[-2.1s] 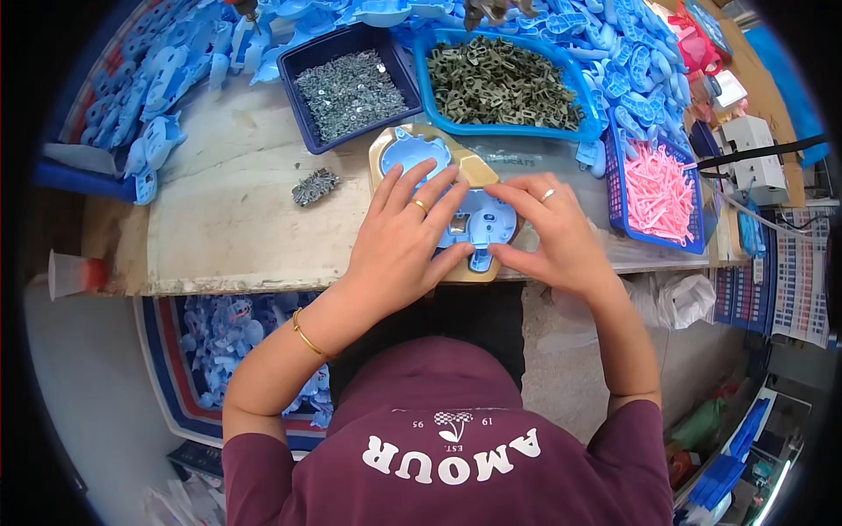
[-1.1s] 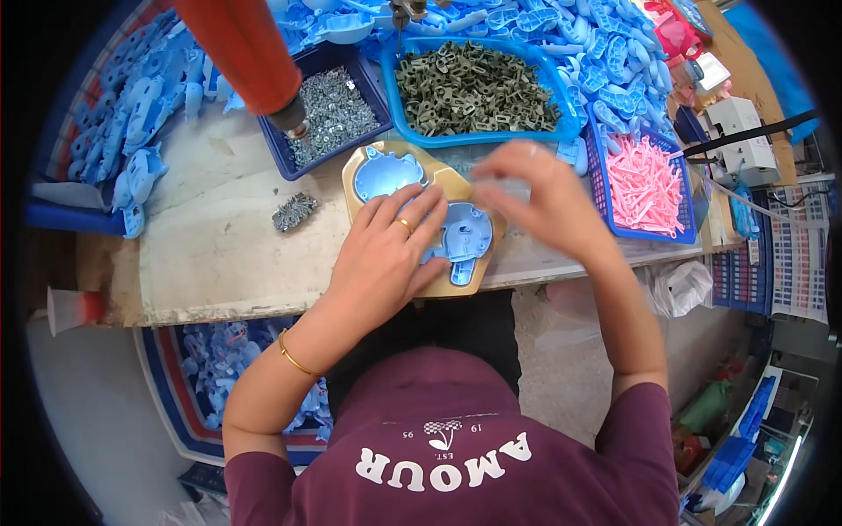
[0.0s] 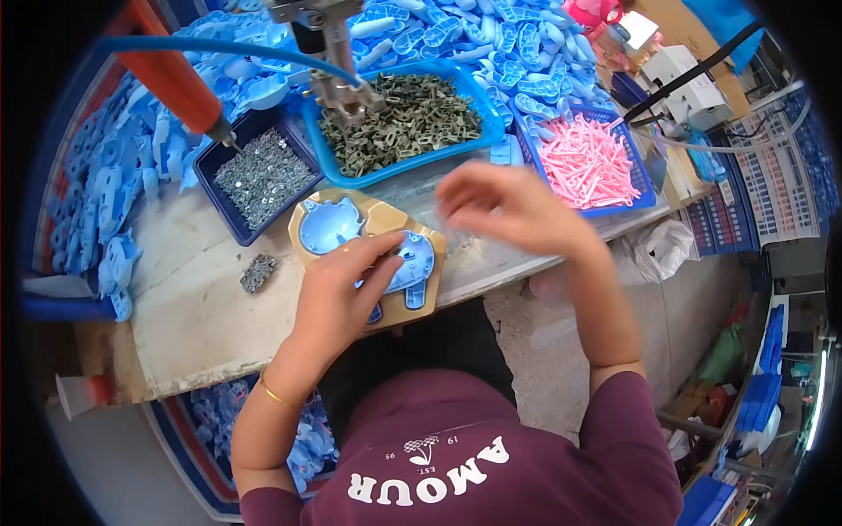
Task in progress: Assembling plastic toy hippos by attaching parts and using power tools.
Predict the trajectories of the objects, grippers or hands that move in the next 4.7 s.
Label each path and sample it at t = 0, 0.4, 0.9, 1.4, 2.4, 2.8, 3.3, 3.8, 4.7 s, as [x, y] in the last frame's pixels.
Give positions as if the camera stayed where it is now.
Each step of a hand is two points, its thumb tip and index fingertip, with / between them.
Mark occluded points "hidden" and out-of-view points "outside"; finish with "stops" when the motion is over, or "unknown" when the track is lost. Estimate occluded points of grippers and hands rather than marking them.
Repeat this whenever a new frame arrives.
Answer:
pink plastic lever: hidden hidden [401, 260] [398, 267] [386, 263] [382, 262] [370, 264] [379, 266] [379, 266]
orange electric screwdriver: [171, 76] [171, 76] [171, 76] [171, 76] [171, 76] [171, 76] [171, 76] [254, 59] [361, 49]
left hand: [400, 267]/[400, 242] [373, 256]/[380, 248] [369, 236]/[382, 238] [366, 246]/[379, 252] [356, 299]/[356, 276] [369, 311]/[360, 280] [366, 312]/[364, 277] [292, 198]/[283, 184] [358, 247]/[340, 241]
right hand: [457, 220]/[446, 200] [574, 149]/[572, 142] [419, 278]/[411, 244] [412, 281]/[397, 261] [379, 272]/[375, 264] [415, 259]/[410, 251] [394, 254]/[384, 237] [167, 165]/[179, 87] [251, 188]/[240, 135]

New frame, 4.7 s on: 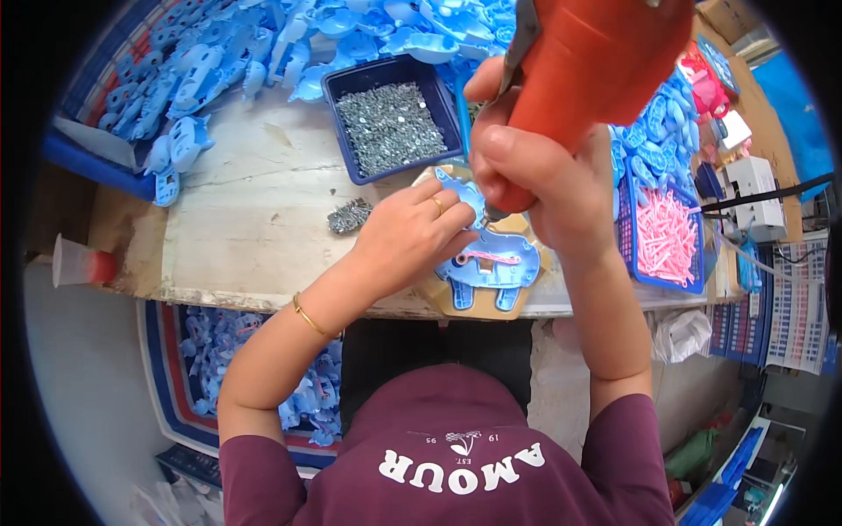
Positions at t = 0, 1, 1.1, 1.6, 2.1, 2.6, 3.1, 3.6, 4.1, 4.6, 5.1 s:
orange electric screwdriver: [579, 72] [615, 137] [638, 137] [647, 158] [614, 156] [614, 154] [597, 131] [279, 58] stops
black and silver pneumatic screwdriver: hidden hidden hidden hidden hidden hidden hidden [542, 48] [595, 136] [586, 151] [560, 39]
left hand: [470, 235]/[460, 222] [497, 277]/[491, 265] [501, 287]/[496, 274] [508, 295]/[508, 271] [499, 286]/[498, 262] [501, 285]/[498, 262] [494, 290]/[501, 263] [453, 295]/[466, 268] [461, 294]/[470, 271] [461, 294]/[468, 273] [453, 290]/[458, 276]
right hand: [486, 142]/[465, 82] [528, 204]/[503, 150] [537, 214]/[511, 160] [551, 236]/[528, 174] [548, 198]/[538, 164] [539, 197]/[535, 173] [539, 174]/[528, 146] unknown

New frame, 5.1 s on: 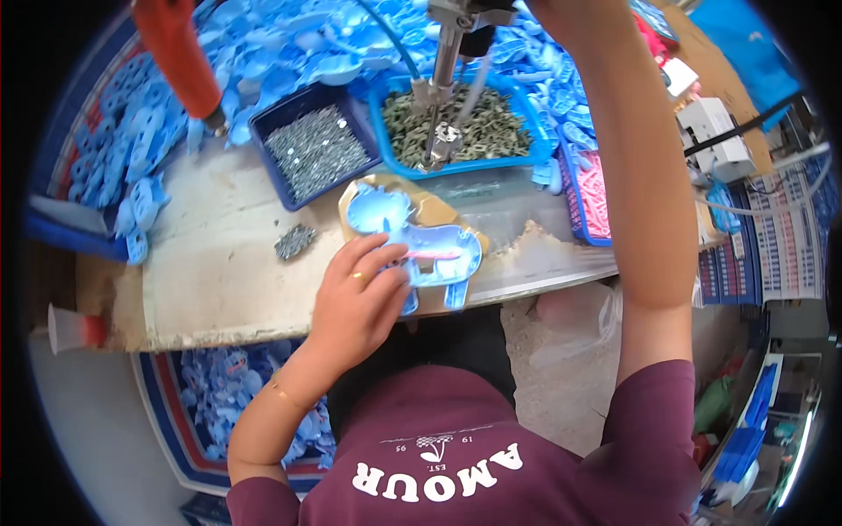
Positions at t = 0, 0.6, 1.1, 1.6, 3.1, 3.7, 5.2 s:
blue toy body shell: hidden hidden [153, 183] [153, 183] [148, 222] [341, 209] [424, 238]
black and silver pneumatic screwdriver: [460, 26] [457, 61] stops
small blue toy leg: hidden hidden [446, 252] [436, 269] [453, 282] [454, 290] [454, 290]
left hand: [400, 290]/[400, 275] [248, 380]/[234, 330] [442, 274]/[452, 226] [429, 312]/[449, 279] [145, 248]/[145, 240] [318, 279]/[334, 247] [444, 282]/[450, 226]

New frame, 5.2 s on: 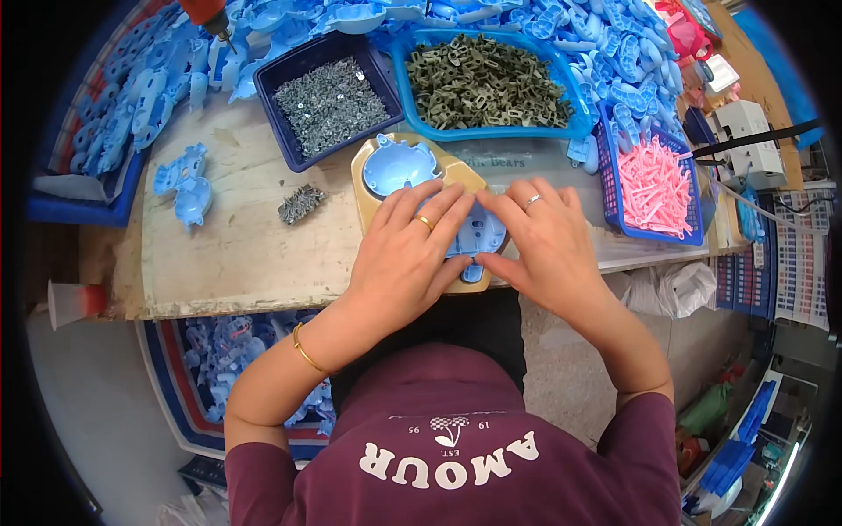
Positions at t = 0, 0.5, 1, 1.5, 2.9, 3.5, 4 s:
pink plastic lever: hidden hidden hidden hidden [464, 219] [450, 237] [420, 231]
small olive plastic clip: hidden hidden hidden [461, 162] [439, 209] [435, 226] [408, 222]
left hand: [459, 259]/[471, 197] [461, 258]/[468, 199] [460, 259]/[470, 202] [455, 176]/[451, 154] [439, 198]/[438, 211] [430, 212]/[433, 214] [389, 220]/[391, 200]
right hand: [488, 258]/[483, 199] [498, 242]/[489, 189] [483, 60]/[482, 47] [480, 174]/[469, 165] [476, 237]/[482, 224] [454, 246]/[460, 232] [427, 233]/[431, 224]

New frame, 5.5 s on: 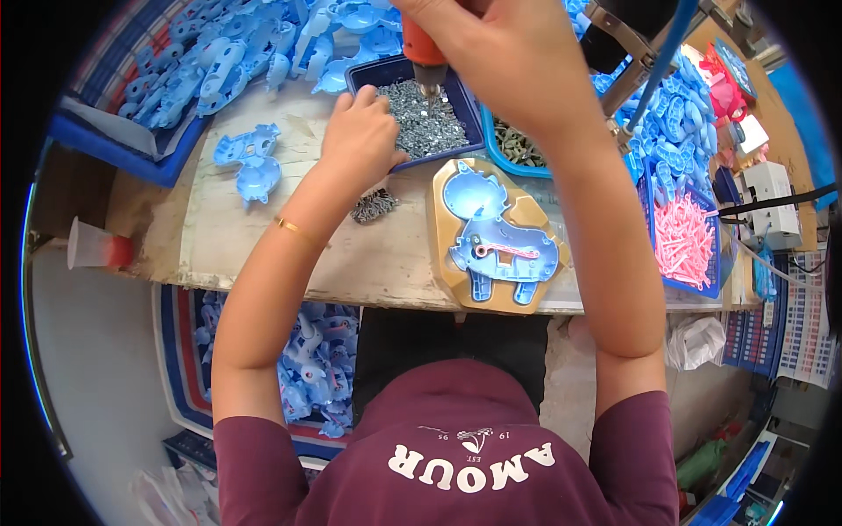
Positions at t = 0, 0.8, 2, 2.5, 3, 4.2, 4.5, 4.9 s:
orange electric screwdriver: [425, 33] [567, 75] [637, 153] [625, 144] outside stops
black and silver pneumatic screwdriver: [625, 39] hidden hidden hidden [588, 47] [704, 66] [640, 23] [649, 26]
left hand: [398, 150]/[382, 138] [490, 224]/[476, 208] [512, 280]/[514, 260] [512, 280]/[515, 256] [467, 287]/[482, 268] [568, 198]/[564, 192] [543, 178]/[540, 172] [551, 175]/[549, 171]
right hand: outside [475, 112]/[466, 73] [566, 184]/[566, 163] [558, 176]/[557, 155] unknown

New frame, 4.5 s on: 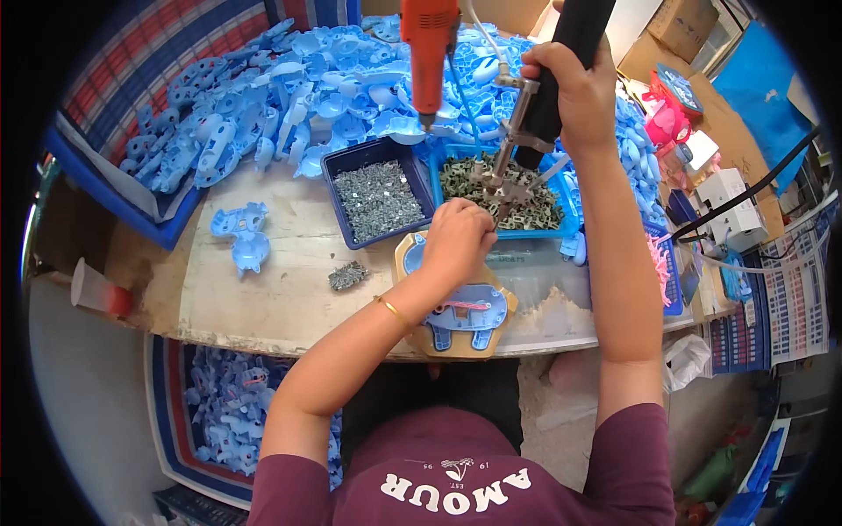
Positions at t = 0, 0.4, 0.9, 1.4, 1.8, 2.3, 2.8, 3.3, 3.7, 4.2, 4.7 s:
blue toy body shell: [455, 296] [455, 296] [455, 296] [455, 296] [455, 296] [455, 296] [303, 373] hidden hidden hidden hidden
pink plastic lever: [464, 305] [464, 305] [464, 305] [464, 305] [464, 305] [464, 305] [324, 379] hidden hidden hidden hidden
black and silver pneumatic screwdriver: [553, 85] [563, 85] [582, 97] [566, 166] [513, 187] [539, 176] [526, 90] stops
small blue toy leg: [482, 339] [482, 339] [482, 339] [482, 339] [482, 339] [482, 339] [341, 414] hidden hidden hidden hidden
small blue toy leg: hidden hidden hidden hidden hidden hidden hidden hidden hidden [499, 286] [433, 315]
left hand: [491, 238]/[488, 234] [499, 235]/[497, 232] [522, 247]/[517, 243] [476, 324]/[469, 292] [442, 332]/[430, 283] [447, 332]/[440, 293] [275, 427]/[265, 397] [350, 371]/[351, 336] [474, 357]/[477, 343] [489, 323]/[510, 289] [429, 350]/[446, 326]
right hand: [538, 42]/[552, 11] [547, 52]/[563, 27] [565, 59]/[578, 52] [554, 64]/[559, 26] [488, 112]/[486, 58] [533, 61]/[544, 60] [585, 137]/[585, 127] [595, 172]/[596, 167] [579, 190]/[584, 186] [514, 320]/[511, 304] [610, 237]/[617, 225]

